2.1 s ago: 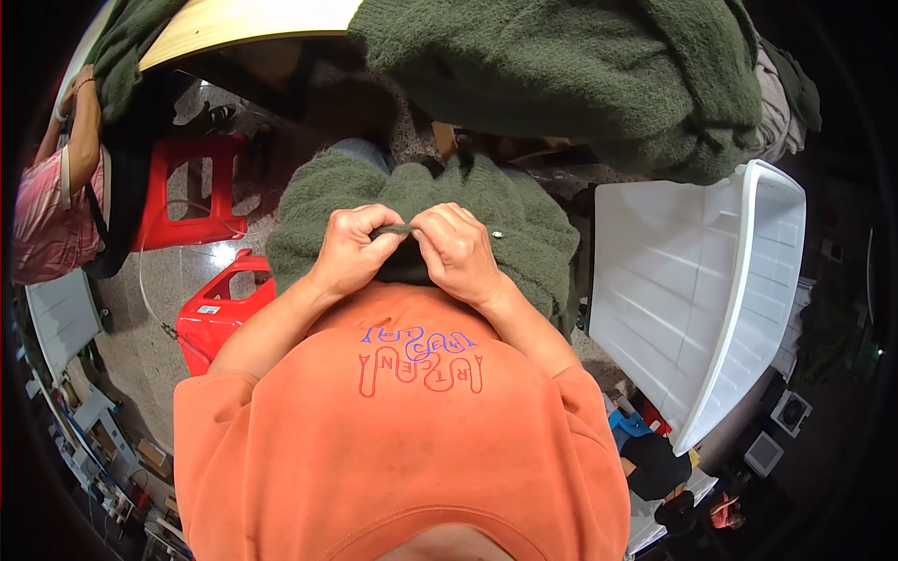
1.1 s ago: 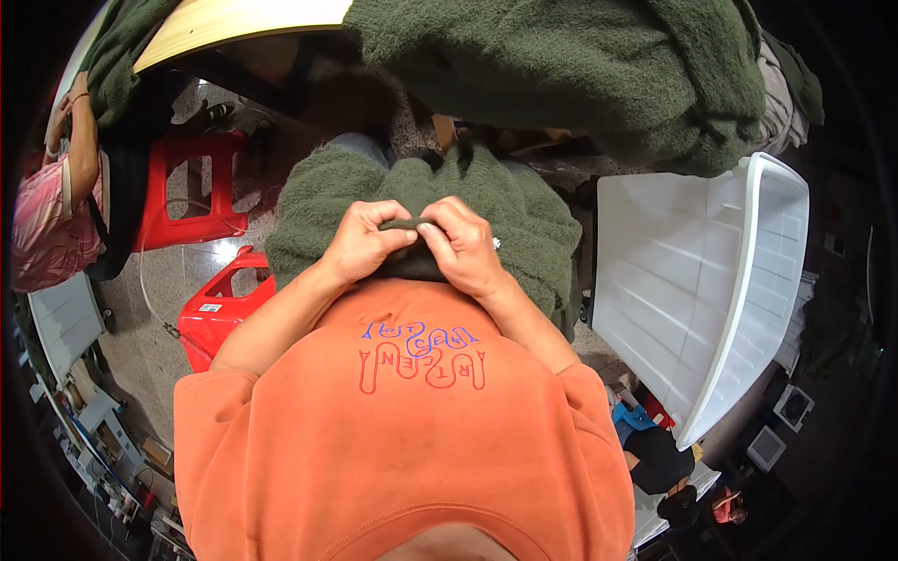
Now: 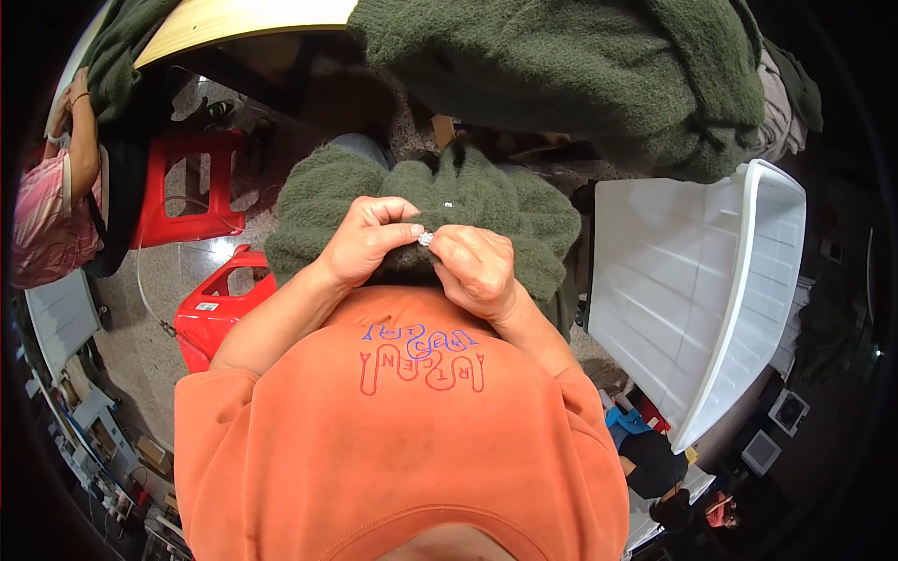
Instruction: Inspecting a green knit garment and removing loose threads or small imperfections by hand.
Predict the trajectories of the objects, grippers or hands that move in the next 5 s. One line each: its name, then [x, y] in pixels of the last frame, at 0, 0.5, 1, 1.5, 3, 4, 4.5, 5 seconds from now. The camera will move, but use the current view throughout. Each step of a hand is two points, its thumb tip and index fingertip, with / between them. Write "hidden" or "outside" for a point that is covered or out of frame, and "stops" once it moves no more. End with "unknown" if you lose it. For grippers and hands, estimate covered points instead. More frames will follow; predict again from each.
green knit cardigan with buttons: [435, 199] [429, 187] [429, 188] [428, 189] [475, 196] [445, 212] [482, 209] [439, 199]
left hand: [417, 230]/[424, 229] [414, 225]/[415, 217] [409, 221]/[412, 219] [415, 225]/[415, 220] [434, 44]/[453, 63] [400, 130]/[416, 132] [451, 221]/[460, 196] [435, 210]/[434, 212]
right hand: [441, 249]/[435, 242] [437, 241]/[431, 229] [430, 238]/[429, 224] [435, 224]/[433, 213] [446, 243]/[451, 221] [463, 208]/[463, 186] [531, 190]/[525, 185] [450, 232]/[448, 207]

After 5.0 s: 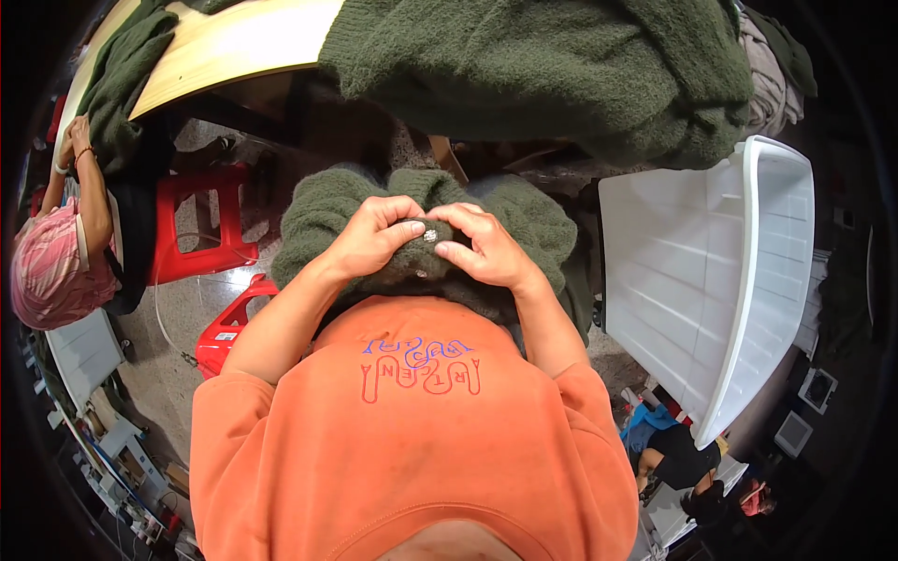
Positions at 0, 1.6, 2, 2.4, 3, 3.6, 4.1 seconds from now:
green knit cardigan with buttons: [427, 217] [390, 251] [404, 263] [425, 206] [447, 208] [423, 206] [398, 210]
left hand: [424, 229]/[424, 231] [386, 213]/[391, 219] [404, 230]/[408, 235] [393, 236]/[392, 234] [387, 236]/[385, 237] [392, 249]/[391, 240] [409, 245]/[407, 237]
right hand: [440, 249]/[436, 225] [401, 238]/[401, 227] [410, 234]/[406, 227] [403, 243]/[410, 235] [397, 247]/[403, 238] [401, 243]/[404, 235] [416, 234]/[418, 234]

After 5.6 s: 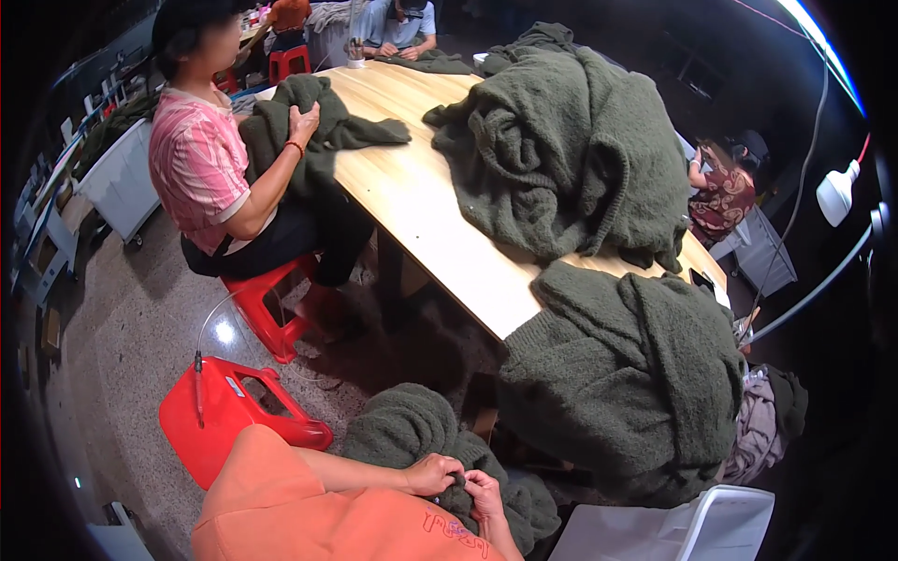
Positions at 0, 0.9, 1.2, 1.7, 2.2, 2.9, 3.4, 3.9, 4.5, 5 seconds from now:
green knit cardigan with buttons: [442, 449] [481, 463] [483, 466] [486, 470] [492, 482] [490, 460] [478, 460] stops
left hand: [453, 481]/[462, 475] [433, 475]/[434, 470] [431, 475]/[431, 470] [434, 474]/[433, 469] [426, 450]/[434, 451] [443, 473]/[449, 473] [444, 467]/[435, 468] stops
right hand: [461, 482]/[463, 477] [438, 479]/[440, 474] [438, 480]/[441, 475] [437, 477]/[439, 473] [432, 463]/[437, 457] [452, 487]/[463, 483] [455, 479]/[460, 477] stops

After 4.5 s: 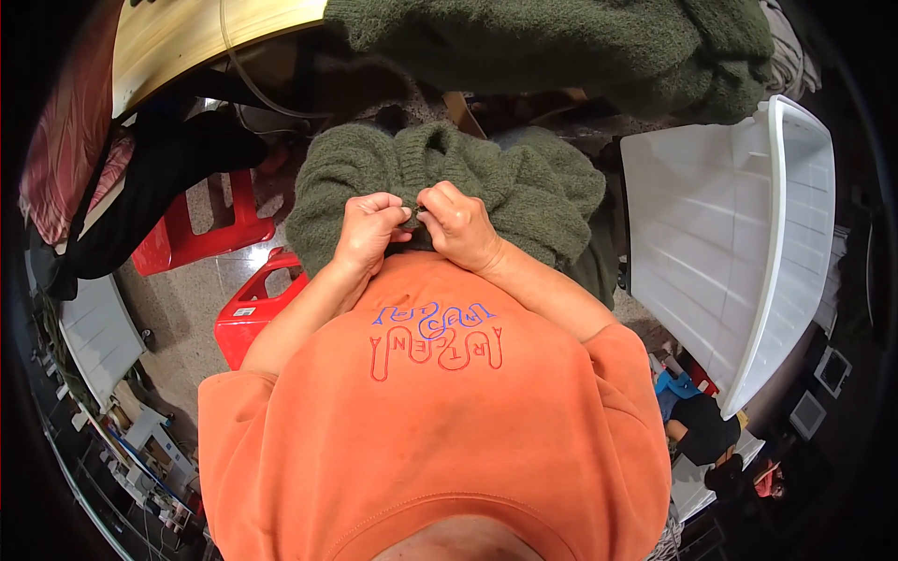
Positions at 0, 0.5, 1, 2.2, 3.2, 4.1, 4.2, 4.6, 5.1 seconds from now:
left hand: [408, 207]/[407, 210] [407, 210]/[404, 215] [411, 207]/[405, 218] [412, 219]/[410, 214] stops

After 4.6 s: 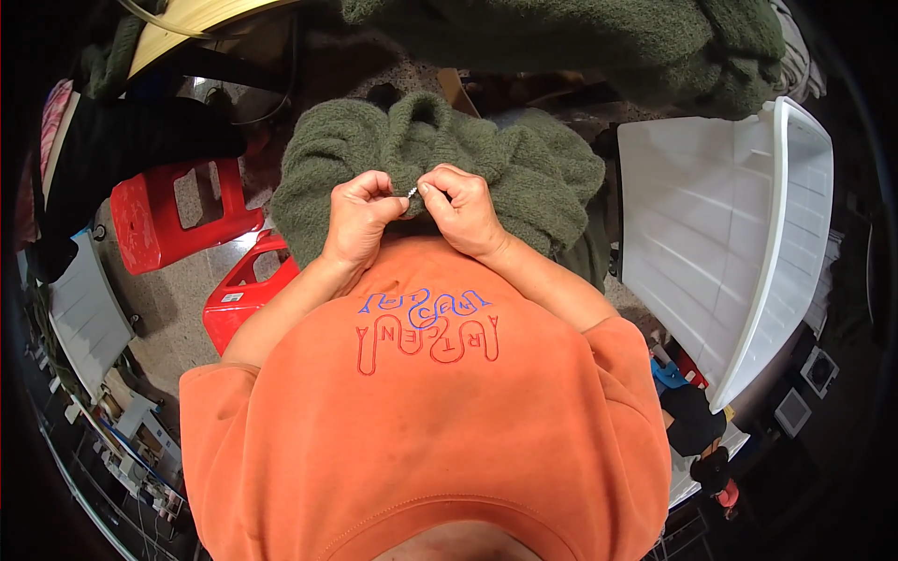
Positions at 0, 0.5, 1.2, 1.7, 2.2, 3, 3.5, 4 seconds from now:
left hand: [406, 200]/[396, 195] [402, 207]/[385, 203] [403, 186]/[389, 188] [397, 176]/[389, 162] [415, 184]/[422, 174] [421, 189]/[409, 199] [401, 179]/[397, 186] [369, 126]/[369, 132]
right hand: [425, 186]/[422, 188] [419, 192]/[416, 193] [417, 198]/[420, 194] [424, 198]/[420, 179] [434, 184]/[427, 183] [431, 193]/[430, 181] [432, 215]/[431, 186] [413, 198]/[422, 188]

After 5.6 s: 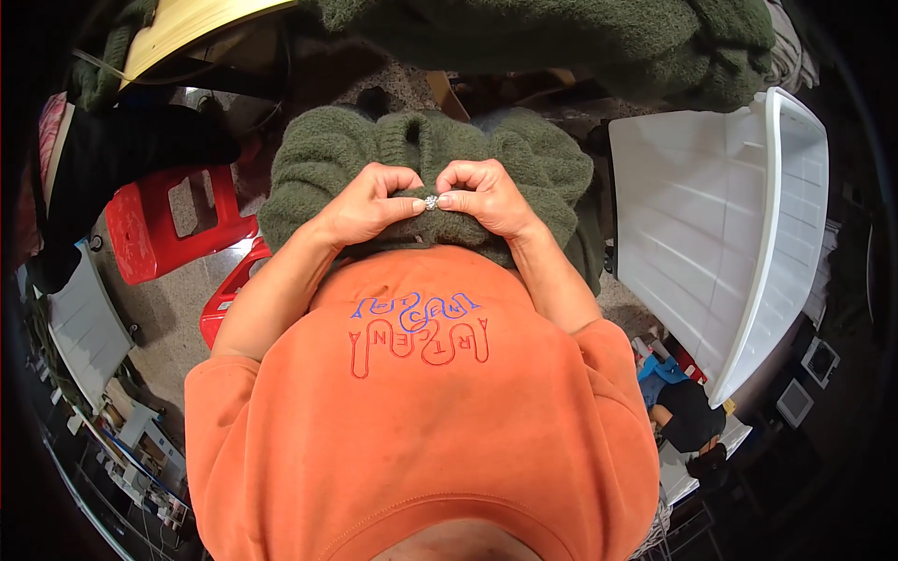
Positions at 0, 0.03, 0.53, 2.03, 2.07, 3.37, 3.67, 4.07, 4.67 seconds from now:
left hand: [422, 205]/[419, 206] [422, 207]/[418, 208] [409, 187]/[415, 184] [399, 208]/[399, 205] [399, 207]/[398, 204] [401, 216]/[399, 218] [400, 218]/[398, 224] [393, 213]/[392, 218] [399, 210]/[397, 202]
right hand: [439, 202]/[440, 196] [438, 202]/[440, 197] [425, 192]/[430, 185] [415, 209]/[426, 195] [415, 210]/[425, 195] [427, 207]/[418, 210] [423, 209]/[412, 214] [425, 223]/[415, 207] [418, 225]/[414, 194]

